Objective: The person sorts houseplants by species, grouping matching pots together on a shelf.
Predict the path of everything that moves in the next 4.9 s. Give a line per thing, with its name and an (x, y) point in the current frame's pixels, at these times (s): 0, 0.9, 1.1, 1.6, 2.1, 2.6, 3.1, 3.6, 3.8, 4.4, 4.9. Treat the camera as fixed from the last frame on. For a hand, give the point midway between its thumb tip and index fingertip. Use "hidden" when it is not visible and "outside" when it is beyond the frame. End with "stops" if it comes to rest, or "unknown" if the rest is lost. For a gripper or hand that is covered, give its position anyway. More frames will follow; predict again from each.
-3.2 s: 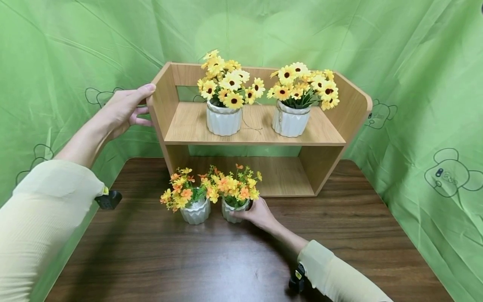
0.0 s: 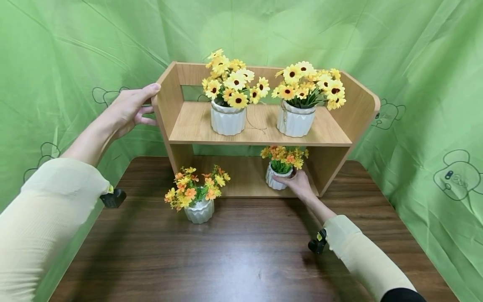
right hand: (280, 172) (279, 170) (279, 170) (280, 171) (284, 175) (287, 182) (278, 187) (261, 191) (255, 193) (236, 197) (223, 200)

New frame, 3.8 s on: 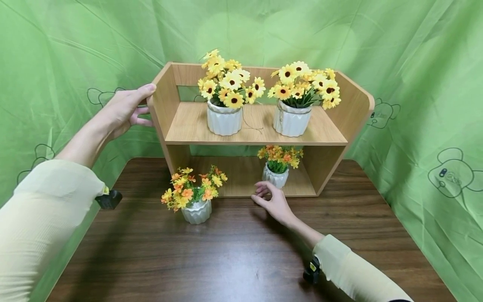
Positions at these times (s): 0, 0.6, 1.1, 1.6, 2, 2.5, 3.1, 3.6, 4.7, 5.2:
white pot of small orange and yellow flowers: (195, 197) (195, 197) (195, 197) (195, 197) (195, 197) (195, 197) (196, 197) (207, 197) (223, 180) (223, 173)
right hand: (252, 193) (233, 197) (220, 200) (210, 200) (204, 200) (192, 207) (194, 207) (205, 207) (225, 194) (225, 187)

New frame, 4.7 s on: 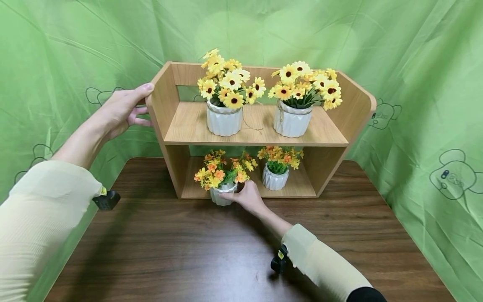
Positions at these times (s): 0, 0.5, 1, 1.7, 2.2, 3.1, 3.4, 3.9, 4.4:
white pot of small orange and yellow flowers: (223, 180) (223, 174) (222, 170) stops
right hand: (224, 195) (225, 188) (222, 182) (220, 175) (221, 175) (228, 178) (233, 182) (238, 189) unknown

